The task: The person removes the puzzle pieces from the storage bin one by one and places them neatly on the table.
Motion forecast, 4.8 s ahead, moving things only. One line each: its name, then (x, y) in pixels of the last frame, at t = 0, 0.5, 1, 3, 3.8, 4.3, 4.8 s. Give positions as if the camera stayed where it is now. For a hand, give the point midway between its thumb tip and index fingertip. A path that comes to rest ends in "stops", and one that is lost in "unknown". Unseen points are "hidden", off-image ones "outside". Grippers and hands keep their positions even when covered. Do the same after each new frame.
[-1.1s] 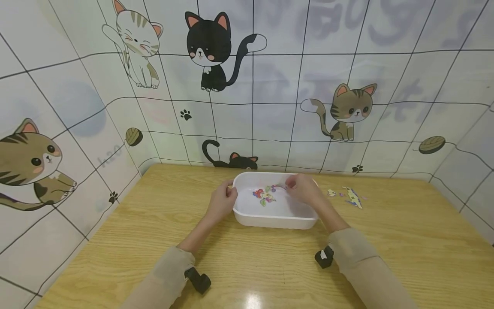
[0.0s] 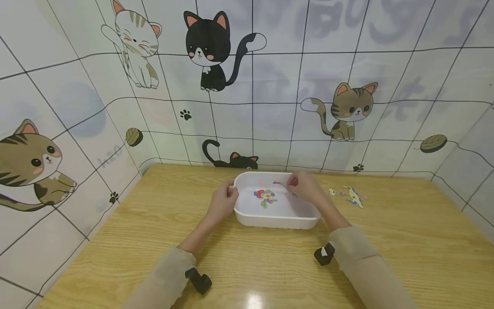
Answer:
long curved purple puzzle piece: (281, 183) (284, 178) (291, 176) hidden hidden (372, 199) (372, 199)
right hand: (291, 187) (293, 182) (302, 182) unknown

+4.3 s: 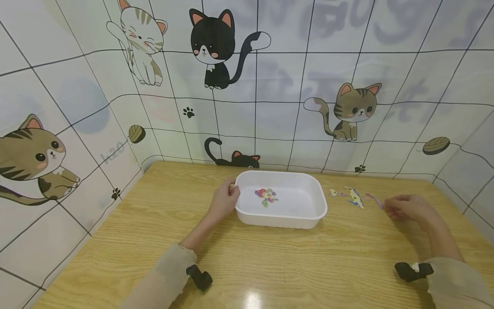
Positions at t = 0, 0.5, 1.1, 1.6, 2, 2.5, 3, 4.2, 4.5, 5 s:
right hand: (392, 202) (377, 191) (347, 184) (317, 187) (297, 191) (283, 194) (276, 198) (275, 201) stops

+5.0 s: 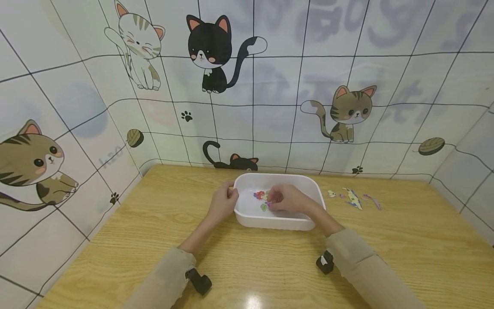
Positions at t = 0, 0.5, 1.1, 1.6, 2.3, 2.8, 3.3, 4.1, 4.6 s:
small pink-purple puzzle piece: (270, 203) (274, 193) (295, 185) (317, 185) (339, 197) (339, 208) (336, 211) stops
right hand: (273, 205) (279, 197) (298, 188) (321, 189) (344, 201) (345, 211) (344, 215) (346, 199) (335, 194)

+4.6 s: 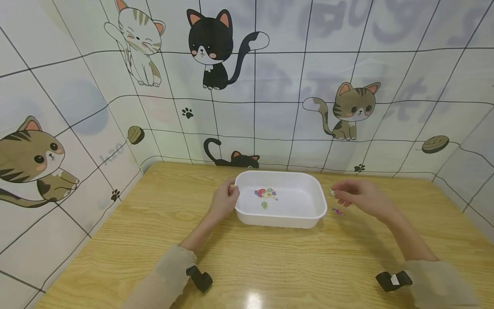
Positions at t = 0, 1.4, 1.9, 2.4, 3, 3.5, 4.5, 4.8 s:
small green puzzle piece: (264, 204) (264, 204) (264, 204) (265, 204) (267, 206) (267, 201) (295, 191) (309, 189)
right hand: (337, 192) (279, 196) (272, 200) (268, 204) (270, 206) (271, 199) (302, 191) (317, 191)

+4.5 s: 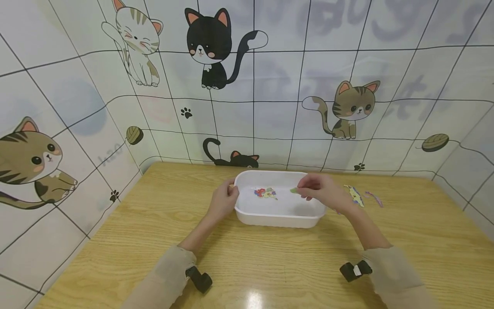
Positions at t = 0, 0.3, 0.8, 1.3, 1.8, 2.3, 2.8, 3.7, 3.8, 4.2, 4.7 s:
small green puzzle piece: (295, 191) (308, 189) (334, 191) (347, 202) (353, 213) stops
right hand: (302, 191) (317, 191) (343, 193) (356, 202) (360, 212) (362, 212) (364, 211) (344, 191) (339, 191) (320, 188) (296, 189)

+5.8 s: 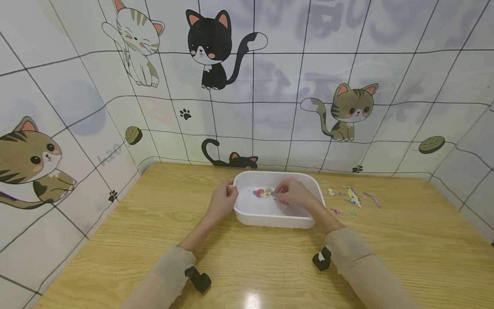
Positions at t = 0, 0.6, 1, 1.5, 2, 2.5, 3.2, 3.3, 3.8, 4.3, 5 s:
yellow puzzle piece: (266, 195) (266, 198) (266, 200) (266, 201) (266, 192) (277, 186) (304, 179) (309, 178) (339, 183) (358, 196) (364, 211)
right hand: (278, 196) (277, 199) (277, 199) (277, 200) (277, 196) (287, 192) (314, 185) (319, 184) (349, 189) (368, 200) (376, 215)

